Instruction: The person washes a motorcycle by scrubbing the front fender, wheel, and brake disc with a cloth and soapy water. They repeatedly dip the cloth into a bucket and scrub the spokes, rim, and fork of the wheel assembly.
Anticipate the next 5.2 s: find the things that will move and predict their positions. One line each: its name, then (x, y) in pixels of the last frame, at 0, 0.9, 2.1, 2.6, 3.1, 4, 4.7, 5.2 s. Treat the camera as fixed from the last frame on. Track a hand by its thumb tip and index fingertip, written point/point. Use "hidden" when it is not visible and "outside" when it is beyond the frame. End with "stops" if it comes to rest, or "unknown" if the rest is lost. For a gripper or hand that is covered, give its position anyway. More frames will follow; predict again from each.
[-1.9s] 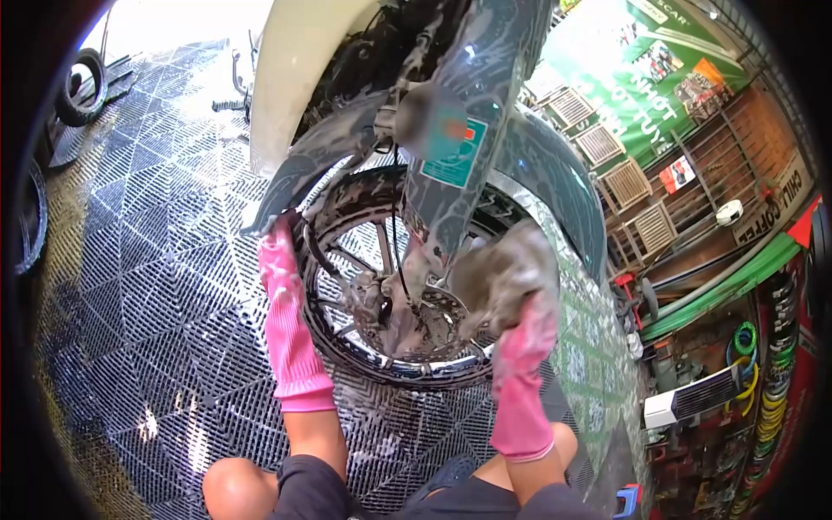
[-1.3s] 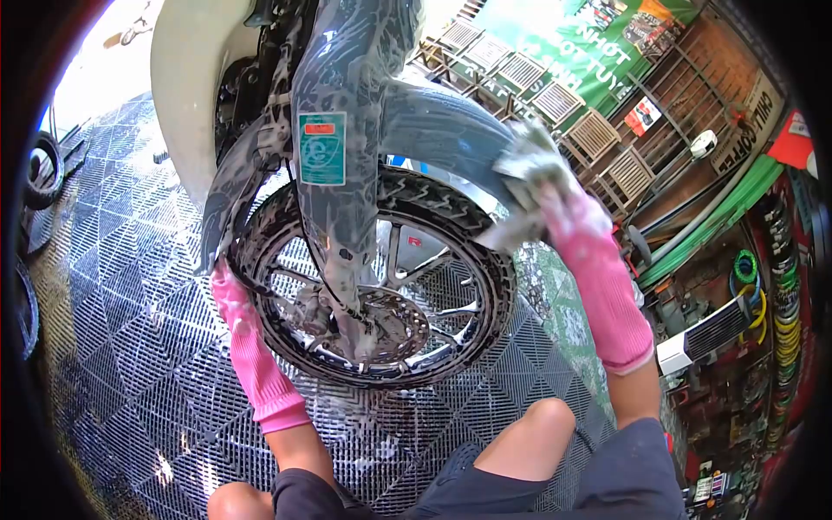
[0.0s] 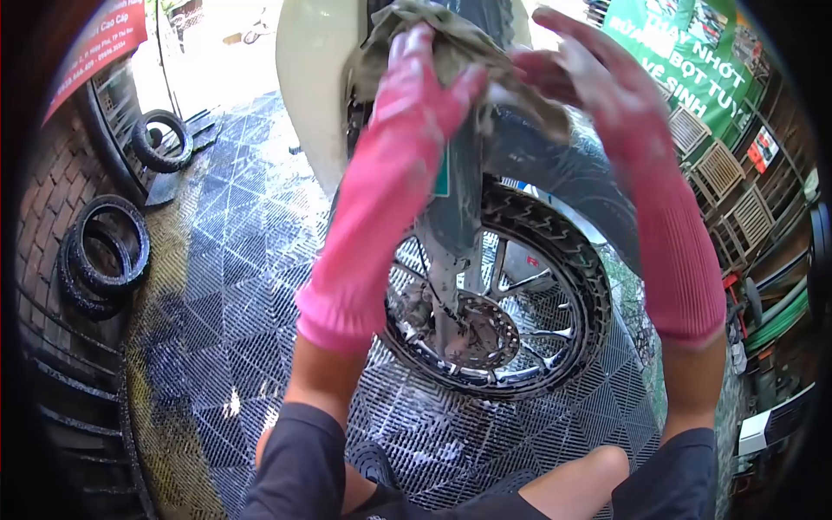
soapy grey-green cloth: (442, 55) (373, 141) (377, 273) (444, 377) (458, 381) (516, 376) (562, 359) (530, 377)
motorcycle front wheel: (487, 289) (481, 290) (479, 299) (483, 305) (485, 306) (481, 300) (485, 292) (469, 297)
left hand: (469, 61)/(419, 30) (372, 154)/(369, 151) (384, 295)/(383, 283) (447, 374)/(444, 376) (462, 385)/(456, 378) (524, 396)/(525, 387) (572, 377)/(562, 364) (547, 394)/(540, 368)
right hand: (557, 55)/(526, 37) (577, 294)/(577, 271) (583, 285)/(599, 256) (586, 287)/(598, 259) (627, 306)/(617, 293) (607, 297)/(601, 276) (601, 310)/(611, 288) (563, 377)/(550, 365)

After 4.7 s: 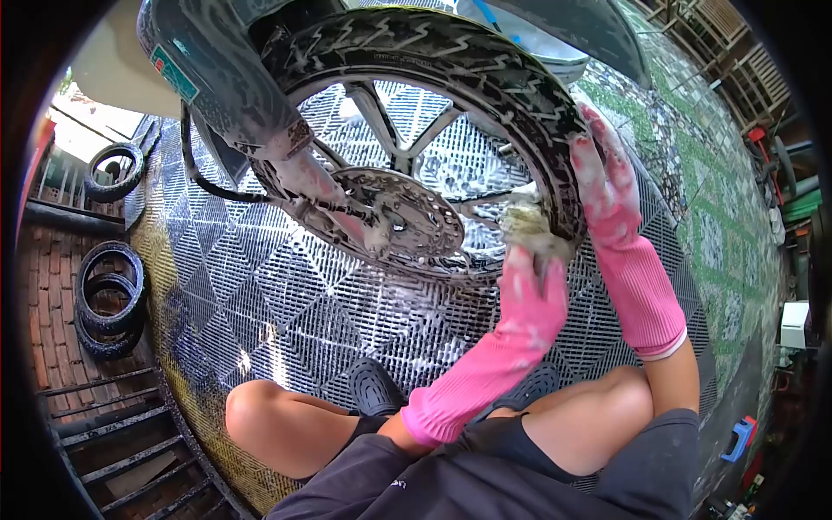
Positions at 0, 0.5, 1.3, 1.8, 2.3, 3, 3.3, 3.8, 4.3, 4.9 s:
soapy grey-green cloth: (533, 231) (504, 258) (466, 267) (452, 279) (495, 266) (447, 275) (464, 269) (441, 278) (463, 274) (430, 273)
motorcycle front wheel: (419, 156) (423, 167) (405, 173) (415, 169) (419, 175) (416, 175) (417, 170) (422, 178) (413, 179) (419, 172)
left hand: (553, 258)/(535, 238) (534, 279)/(513, 244) (493, 276)/(488, 267) (450, 282)/(451, 268) (507, 279)/(500, 264) (446, 276)/(442, 262) (470, 270)/(466, 258) (455, 276)/(454, 265) (471, 286)/(471, 274) (454, 266)/(442, 259)
right hand: (571, 145)/(579, 106) (558, 250)/(541, 233) (546, 170)/(569, 106) (556, 240)/(558, 182) (611, 150)/(567, 149) (545, 201)/(580, 133) (537, 250)/(554, 211) (551, 195)/(572, 129) (539, 236)/(552, 173) (545, 245)/(555, 189)

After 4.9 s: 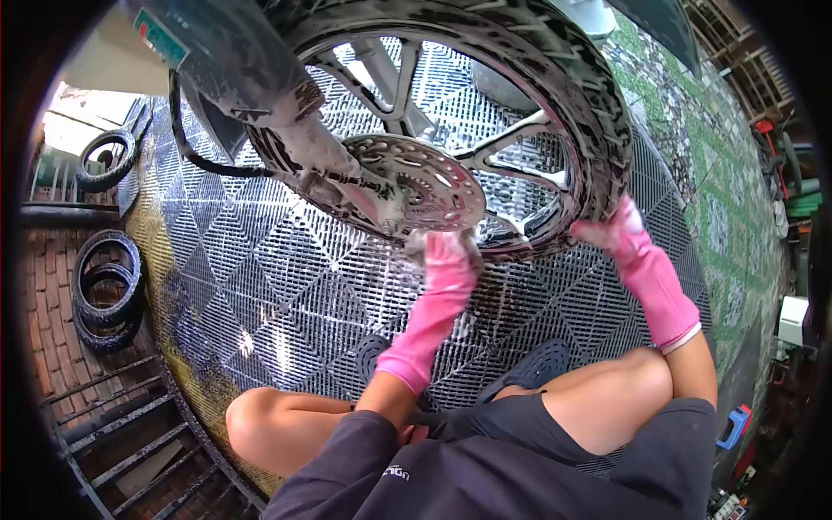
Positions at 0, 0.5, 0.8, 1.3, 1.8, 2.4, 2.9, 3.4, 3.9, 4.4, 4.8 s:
soapy grey-green cloth: (442, 247) (491, 247) (433, 255) (413, 256) (428, 251) (309, 215) (279, 166) (315, 161) (326, 174) (254, 214) outside
motorcycle front wheel: (435, 140) (427, 147) (434, 147) (433, 153) (429, 152) (416, 136) (411, 130) (419, 129) (432, 124) (418, 126) (428, 132)
left hand: (467, 240)/(454, 232) (504, 251)/(495, 229) (423, 250)/(426, 235) (387, 258)/(397, 232) (423, 250)/(410, 234) (326, 209)/(324, 206) (239, 162)/(269, 136) (284, 161)/(312, 145) (317, 161)/(343, 144) (281, 173)/(247, 153) outside
right hand: (569, 222)/(579, 164) (599, 146)/(592, 99) (577, 217)/(591, 149) (583, 193)/(578, 145) (579, 180)/(584, 122) (587, 173)/(586, 126) (579, 180)/(584, 121) (583, 173)/(586, 130) (589, 164)/(585, 136) (585, 185)/(595, 130) (581, 188)/(589, 122)

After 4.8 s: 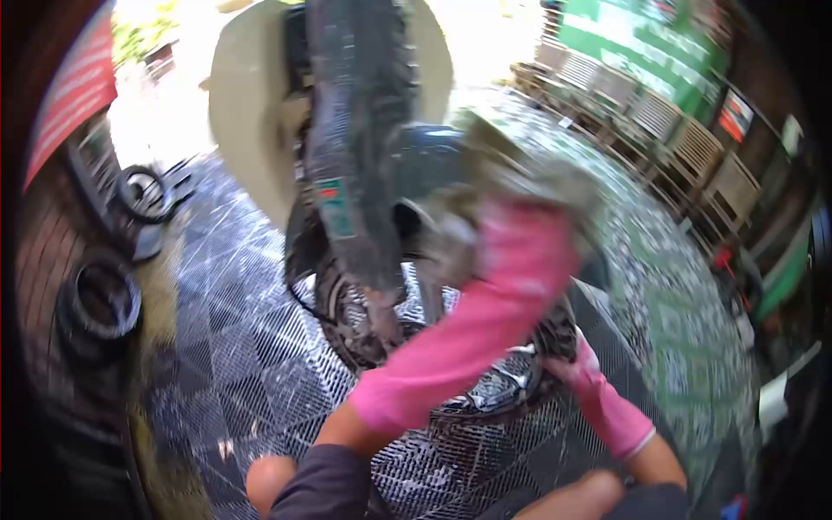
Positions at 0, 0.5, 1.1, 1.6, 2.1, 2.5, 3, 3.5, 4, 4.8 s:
soapy grey-green cloth: (507, 195) (351, 86) (293, 207) (301, 324) (285, 339) (229, 222) (253, 355) (227, 223) (288, 147) (358, 204)
motorcycle front wheel: (449, 325) (449, 320) (449, 317) (458, 322) (431, 339) (396, 375) (469, 452) (312, 440) (290, 388) (349, 336)
left hand: (528, 199)/(516, 192) (302, 59)/(287, 49) (291, 192)/(282, 180) (286, 324)/(287, 323) (277, 319)/(281, 326) (264, 270)/(248, 239) (373, 462)/(351, 440) (286, 440)/(229, 434) (246, 419)/(194, 413) (269, 403)/(212, 413)
right hand: (543, 365)/(552, 322) (549, 368)/(554, 319) (563, 366)/(557, 330) (562, 370)/(551, 345) (554, 425)/(519, 386) (421, 467)/(414, 483) (445, 464)/(412, 431) (304, 224)/(273, 166) (305, 54)/(301, 35) (353, 188)/(347, 159)

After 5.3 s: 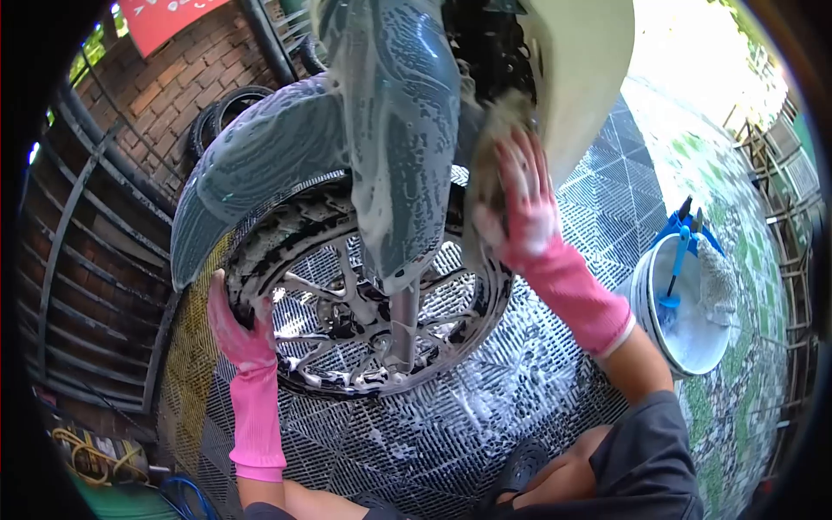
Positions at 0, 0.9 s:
soapy grey-green cloth: (497, 175) (514, 291)
motorcycle front wheel: (368, 292) (332, 330)
left hand: (265, 296)/(216, 275) (244, 299)/(218, 266)
right hand: (475, 189)/(498, 132) (536, 242)/(510, 258)

